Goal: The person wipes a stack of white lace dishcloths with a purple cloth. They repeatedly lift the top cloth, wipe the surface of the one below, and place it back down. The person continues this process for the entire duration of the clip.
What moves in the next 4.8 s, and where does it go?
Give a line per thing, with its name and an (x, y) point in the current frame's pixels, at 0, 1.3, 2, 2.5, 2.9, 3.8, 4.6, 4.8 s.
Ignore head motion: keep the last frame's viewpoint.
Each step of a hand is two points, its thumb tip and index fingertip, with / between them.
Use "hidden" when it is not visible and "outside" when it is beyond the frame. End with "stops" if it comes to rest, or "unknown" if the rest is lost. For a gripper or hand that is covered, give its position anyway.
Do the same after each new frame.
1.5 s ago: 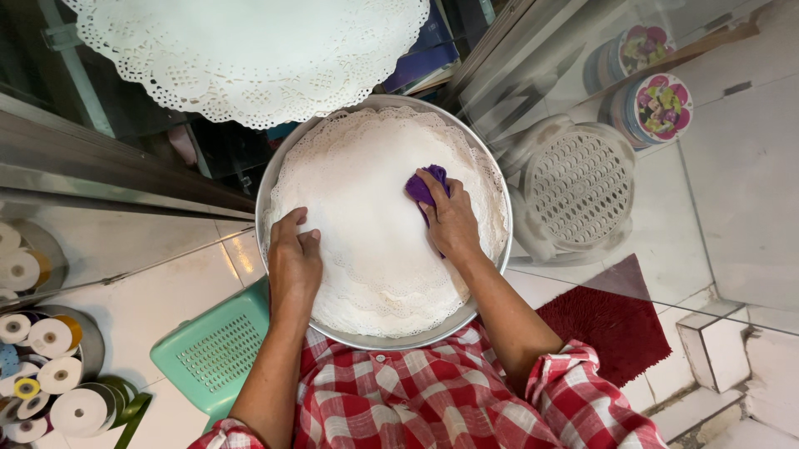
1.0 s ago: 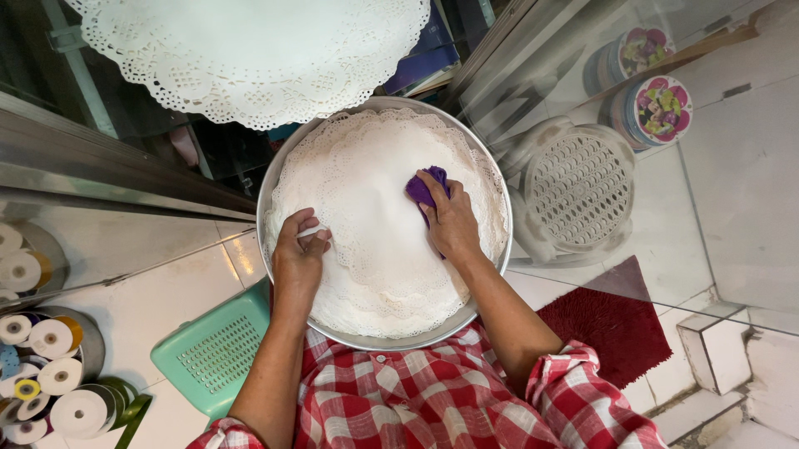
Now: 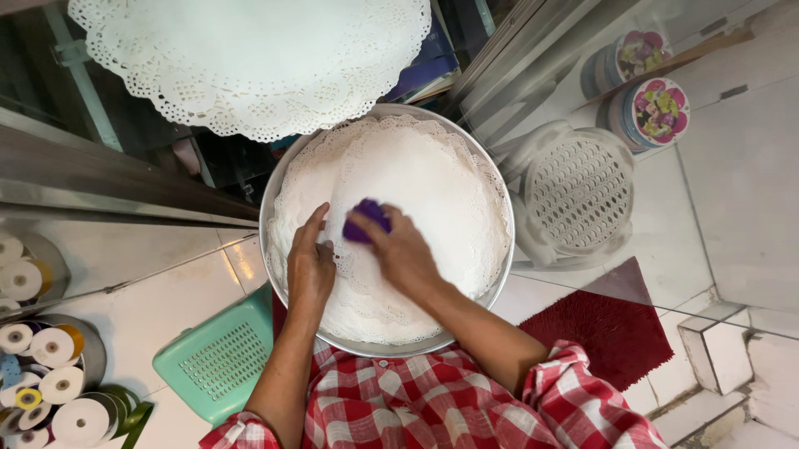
purple cloth: (366, 221) (336, 199) (409, 142) (363, 241) (422, 184) (397, 243) (378, 257) (378, 279)
white lace doily: (412, 212) (410, 211) (404, 232) (410, 218) (407, 226) (404, 218) stops
left hand: (325, 243)/(324, 204) (342, 245)/(342, 239) (336, 243)/(344, 233) (330, 240)/(338, 231) (331, 241)/(342, 231) (335, 241)/(325, 216) stops
right hand: (372, 242)/(359, 208) (341, 221)/(323, 195) (408, 159)/(403, 133) (370, 263)/(348, 237) (418, 202)/(412, 177) (405, 269)/(379, 240) (375, 270)/(372, 243) (389, 303)/(363, 282)

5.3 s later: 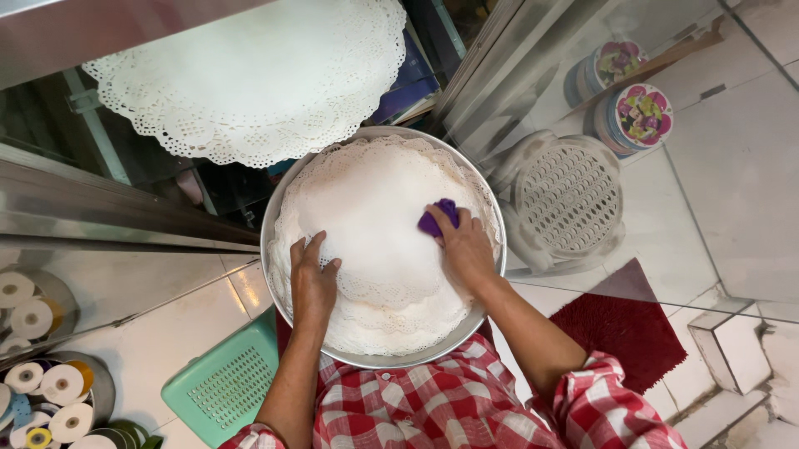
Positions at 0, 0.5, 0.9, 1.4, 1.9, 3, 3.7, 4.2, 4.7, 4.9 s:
purple cloth: (438, 217) (376, 234) (383, 210) (417, 166) (446, 166) (437, 122) (424, 185) (418, 210) stops
white lace doily: (397, 228) (402, 228) (399, 229) (396, 241) (387, 217) (262, 49) (260, 83) stops
left hand: (334, 259)/(321, 232) (338, 265)/(332, 236) (339, 266)/(332, 238) (338, 266)/(333, 238) (320, 256)/(362, 205) (173, 84)/(126, 50) (207, 185)/(160, 142) (287, 241)/(284, 207) (306, 221)/(304, 186) (311, 209)/(311, 175)
right hand: (437, 238)/(429, 212) (381, 258)/(356, 228) (389, 231)/(370, 205) (417, 185)/(411, 157) (442, 182)/(442, 146) (432, 142)/(438, 92) (424, 202)/(418, 166) (417, 226)/(411, 195) stops

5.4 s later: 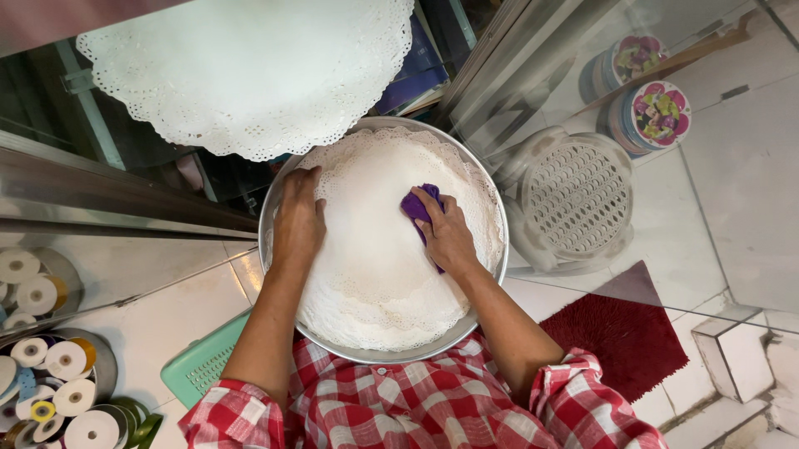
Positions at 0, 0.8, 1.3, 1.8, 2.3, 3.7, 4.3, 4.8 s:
purple cloth: (421, 203) (348, 247) (413, 191) (336, 216) (359, 178) (413, 167) (375, 272) (438, 204)
white lace doily: (381, 222) (397, 219) (393, 228) (398, 222) (397, 229) stops
left hand: (322, 203)/(320, 167) (327, 247)/(335, 231) (323, 251)/(330, 234) (333, 257)/(339, 251) (328, 253)/(335, 247) stops
right hand: (419, 219)/(416, 188) (351, 272)/(331, 240) (412, 209)/(406, 181) (333, 235)/(319, 204) (358, 199)/(348, 174) (411, 187)/(404, 158) (382, 293)/(356, 271) (439, 226)/(431, 196)

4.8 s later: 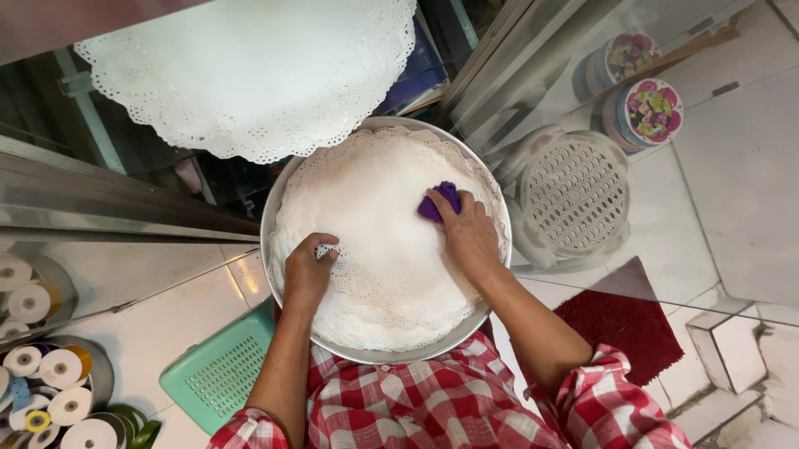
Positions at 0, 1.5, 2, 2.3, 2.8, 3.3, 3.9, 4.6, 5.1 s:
purple cloth: (438, 202) (351, 228) (398, 160) (332, 204) (367, 169) (425, 157) (508, 133) (472, 122) (427, 189)
white lace doily: (397, 233) (399, 222) (393, 228) (397, 219) (393, 226) (397, 235) (405, 211) (243, 42) (250, 68)
left hand: (331, 255)/(337, 244) (333, 250)/(311, 212) (330, 250)/(311, 216) (328, 253)/(308, 223) (330, 252)/(311, 223) (332, 254)/(322, 221) (325, 228)/(310, 185) (175, 94)/(105, 62) (194, 114)/(122, 59)
right hand: (439, 225)/(431, 194) (355, 247)/(337, 224) (399, 180)/(393, 152) (334, 224)/(313, 198) (368, 194)/(357, 166) (420, 177)/(416, 144) (501, 154)/(507, 97) (464, 151)/(467, 93) (426, 207)/(419, 175)

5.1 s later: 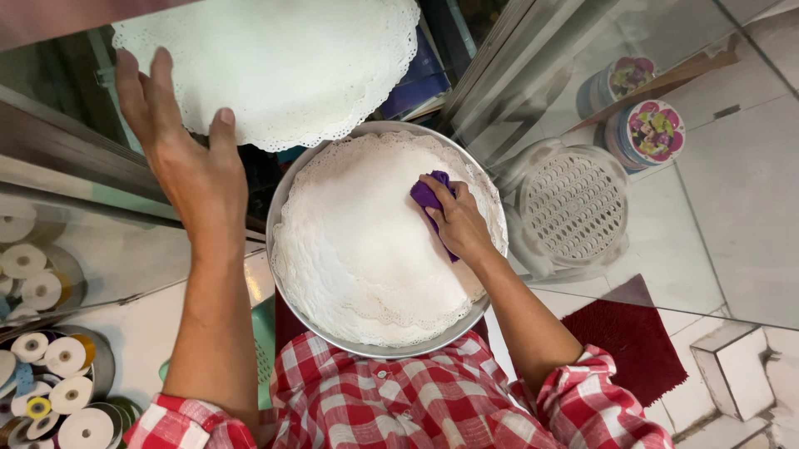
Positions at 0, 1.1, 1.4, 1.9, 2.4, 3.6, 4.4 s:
purple cloth: (431, 192) (426, 204) (426, 204) (426, 204) (347, 239) (350, 190) (348, 225)
white lace doily: (385, 222) (385, 222) (385, 222) (395, 227) (400, 222) stops
left hand: (221, 107)/(166, 54) (329, 235)/(315, 207) (330, 236)/(314, 208) (347, 235)/(326, 207) (340, 260)/(337, 243) (345, 257)/(348, 249) (345, 258)/(343, 251)
right hand: (429, 209)/(424, 178) (424, 220)/(420, 190) (424, 219)/(420, 189) (425, 220)/(420, 191) (352, 259)/(335, 230) (349, 210)/(333, 187) (355, 242)/(332, 220)

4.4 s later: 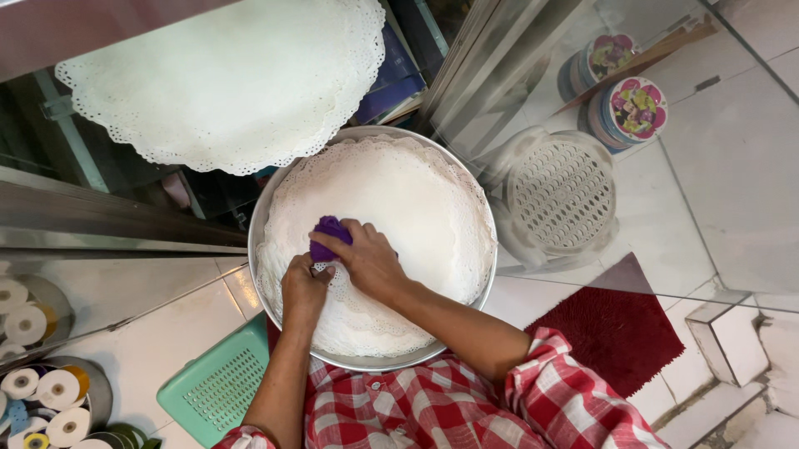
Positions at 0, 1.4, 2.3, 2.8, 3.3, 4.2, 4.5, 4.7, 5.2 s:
purple cloth: (330, 238) (407, 177) (415, 213) (441, 196) (449, 100) (430, 186) (420, 203) (419, 206) (423, 209)
white lace doily: (387, 233) (384, 240) (383, 237) (396, 230) (306, 84) (236, 83) stops
left hand: (331, 270)/(329, 263) (331, 271)/(332, 260) (331, 271)/(332, 260) (353, 251)/(370, 227) (218, 132)/(192, 89) (211, 170)/(185, 148) (211, 165)/(171, 142) (274, 222)/(266, 198) (314, 253)/(304, 222)
right hand: (338, 254)/(313, 234) (408, 195)/(396, 170) (417, 230)/(404, 204) (437, 209)/(438, 173) (445, 117)/(449, 61) (430, 196)/(425, 166) (419, 221)/(412, 193) stops

